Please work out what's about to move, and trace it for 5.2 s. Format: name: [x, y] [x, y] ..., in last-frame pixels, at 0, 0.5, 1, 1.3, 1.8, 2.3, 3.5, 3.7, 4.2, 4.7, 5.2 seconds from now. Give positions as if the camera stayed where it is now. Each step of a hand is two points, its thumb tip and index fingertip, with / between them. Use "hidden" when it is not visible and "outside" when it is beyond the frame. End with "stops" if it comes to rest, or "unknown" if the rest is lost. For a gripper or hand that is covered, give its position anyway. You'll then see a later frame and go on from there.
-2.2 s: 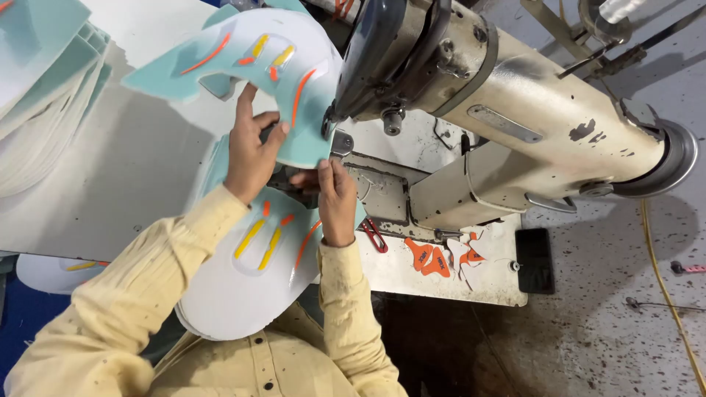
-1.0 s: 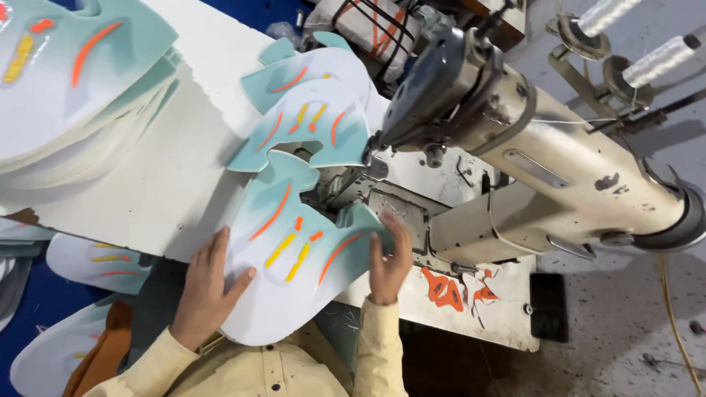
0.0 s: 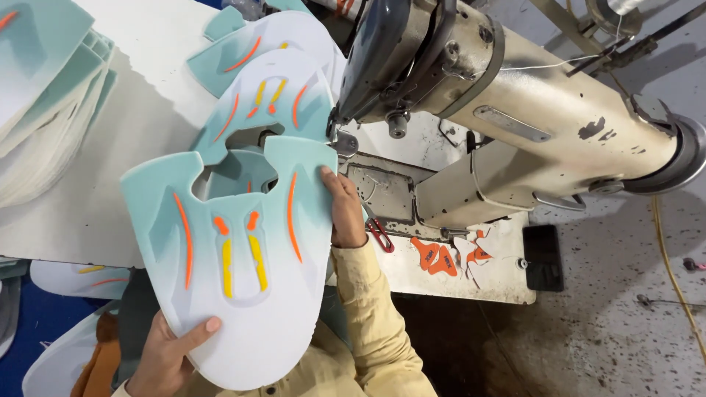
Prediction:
mint and white shoe upper: [266, 104] [266, 104] [266, 104] [279, 99] [282, 49] [276, 56] stops
mint and white shoe upper: [239, 245] [248, 225] [250, 224] [257, 218] [252, 210] [259, 224] [249, 160] [259, 145] [266, 100] [250, 85] [210, 111]
left hand: [218, 320]/[212, 290] [220, 291]/[224, 264] [227, 284]/[227, 260] [239, 275]/[234, 255] [239, 267]/[236, 247] [241, 284]/[238, 265] [212, 193]/[211, 173] [224, 176]/[221, 156] [238, 130]/[230, 109] [231, 121]/[214, 100] [225, 205]/[221, 179]
right hand: [327, 170]/[313, 175] [440, 184]/[442, 165] [499, 223]/[542, 199] [357, 122]/[363, 129] [356, 101]/[362, 100] [362, 136]/[352, 140] [326, 168]/[315, 180] [312, 214]/[299, 202] [325, 169]/[310, 173] [323, 157]/[306, 158] [292, 175]/[278, 173]

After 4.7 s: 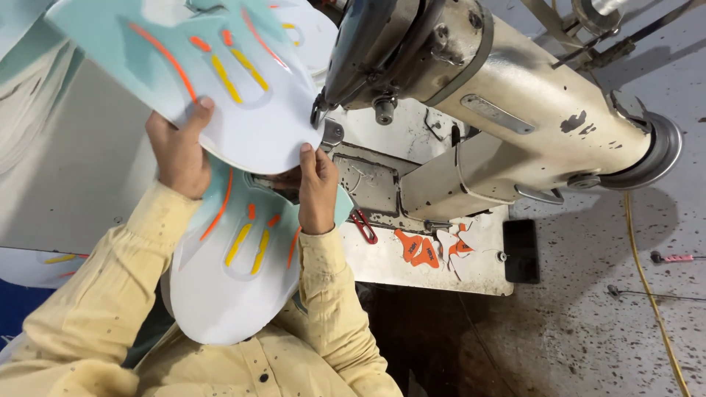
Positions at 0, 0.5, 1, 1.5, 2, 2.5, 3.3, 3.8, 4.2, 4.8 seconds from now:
mint and white shoe upper: [231, 66] [188, 92] [225, 147] [235, 111] [242, 67] [246, 40] [263, 90] stops
mint and white shoe upper: [252, 238] [252, 238] [252, 238] [252, 238] [252, 238] [252, 238] [257, 240] [246, 248] [223, 243] [223, 220]
left hand: [210, 103]/[193, 81] [204, 192]/[200, 164] [220, 243]/[215, 187] [252, 191]/[230, 140] [266, 140]/[237, 91] [277, 101]/[243, 56] [216, 276]/[176, 234] [217, 295]/[165, 252] [194, 306]/[197, 278] [194, 285]/[194, 256]
right hand: [307, 145]/[290, 146] [275, 162]/[261, 160] [315, 151]/[305, 165] [310, 152]/[295, 152] [303, 164]/[286, 167] [405, 164]/[403, 145] [341, 207]/[355, 188] [322, 231]/[323, 215] [314, 174]/[296, 179] [310, 146]/[295, 150]

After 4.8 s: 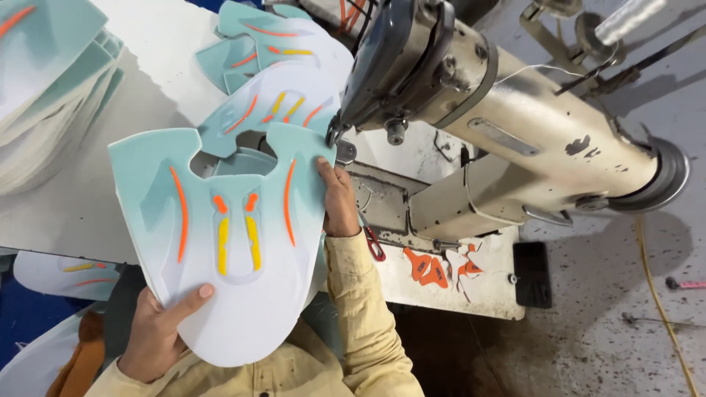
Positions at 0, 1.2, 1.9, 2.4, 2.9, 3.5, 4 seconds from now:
mint and white shoe upper: [280, 109] [302, 87] [276, 71] [276, 71] [276, 71] hidden hidden
mint and white shoe upper: [237, 228] [249, 208] [248, 219] [243, 193] [253, 142] [273, 96] [252, 70]
left hand: [207, 291]/[208, 263] [232, 261]/[226, 248] [218, 273]/[222, 259] [207, 231]/[209, 212] [217, 176]/[215, 157] [241, 126]/[233, 106] [234, 114]/[222, 93]
right hand: [322, 160]/[307, 163] [343, 127]/[344, 123] [323, 199]/[311, 197] [321, 178]/[307, 179] [306, 202]/[297, 193] [317, 173]/[304, 177] [318, 157]/[303, 165]

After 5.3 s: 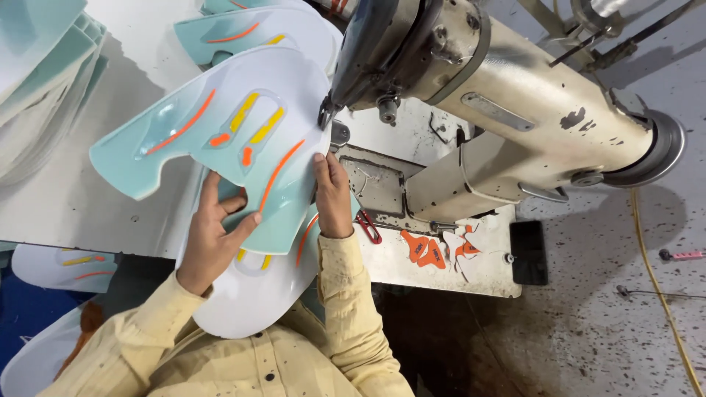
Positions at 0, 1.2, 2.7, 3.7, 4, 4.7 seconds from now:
mint and white shoe upper: [245, 130] [263, 46] [264, 89] [264, 89] [264, 89] [272, 55]
mint and white shoe upper: [254, 265] [254, 265] [241, 244] [226, 196] [234, 209] [240, 208]
left hand: [260, 217]/[229, 161] [292, 108]/[249, 59] [207, 293]/[211, 270] [196, 248]/[200, 228] [208, 259]/[209, 245] [219, 254]/[214, 243]
right hand: [318, 155]/[304, 150] [442, 155]/[427, 142] [335, 218]/[331, 192] [505, 199]/[545, 177] [471, 211]/[509, 192] [356, 108]/[353, 99]

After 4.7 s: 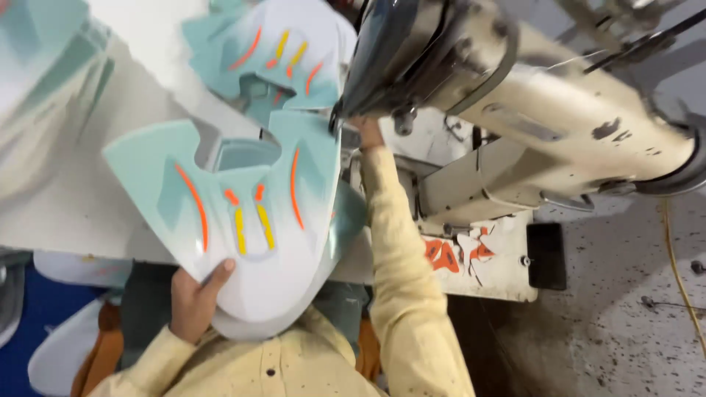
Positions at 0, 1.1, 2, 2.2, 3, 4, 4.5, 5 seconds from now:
mint and white shoe upper: [284, 57] [270, 53] hidden hidden hidden hidden hidden hidden
mint and white shoe upper: [250, 217] [250, 128] [242, 69] [227, 77] [241, 162] [262, 78] [267, 45] [267, 86]
left hand: [229, 264]/[224, 251] [213, 168]/[211, 148] [234, 113]/[223, 95] [240, 135]/[229, 122] [237, 250]/[221, 188] [283, 145]/[247, 95] [294, 97]/[258, 48] [260, 123]/[249, 96]
right hand: [370, 108]/[368, 99] [318, 172]/[305, 167] [326, 154]/[303, 157] [312, 162]/[298, 159] [326, 162]/[313, 158] [321, 178]/[303, 177] [508, 182]/[533, 168] [439, 236]/[462, 217]

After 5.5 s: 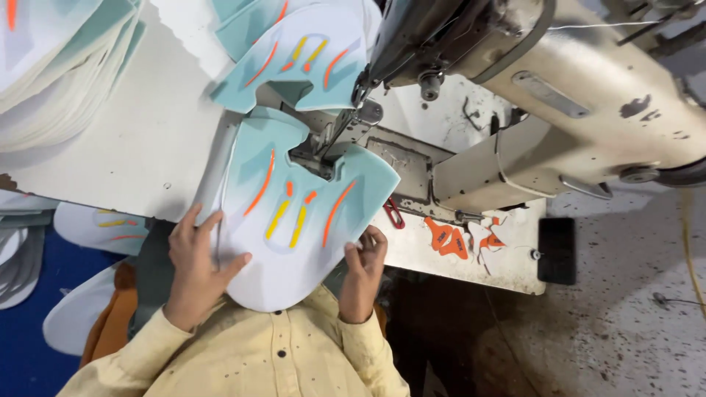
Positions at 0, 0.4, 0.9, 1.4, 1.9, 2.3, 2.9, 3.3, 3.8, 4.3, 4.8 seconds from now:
mint and white shoe upper: [302, 57] [302, 57] [302, 57] [302, 57] [302, 57] [309, 32] [312, 10] [312, 10] hidden hidden hidden
mint and white shoe upper: [291, 214] [254, 221] [251, 197] [254, 170] [253, 180] [256, 191] [256, 149] [265, 102] [281, 52] [265, 20] [224, 56]
left hand: [248, 257]/[216, 214] [218, 276]/[221, 243] [227, 256]/[226, 232] [228, 224]/[231, 203] [231, 235]/[232, 215] [216, 238]/[212, 218] [214, 182]/[213, 161] [226, 133]/[223, 112] [244, 79]/[233, 55] [244, 56]/[225, 32] [245, 153]/[234, 130]
right hand: [349, 246]/[369, 216] [327, 202]/[335, 159] [344, 123]/[333, 140] [550, 176]/[585, 167] [434, 122]/[442, 96] [343, 79]/[344, 44] [333, 169]/[319, 182] [345, 123]/[334, 144] [323, 160]/[303, 170] [339, 125]/[319, 134] [312, 133]/[300, 131]

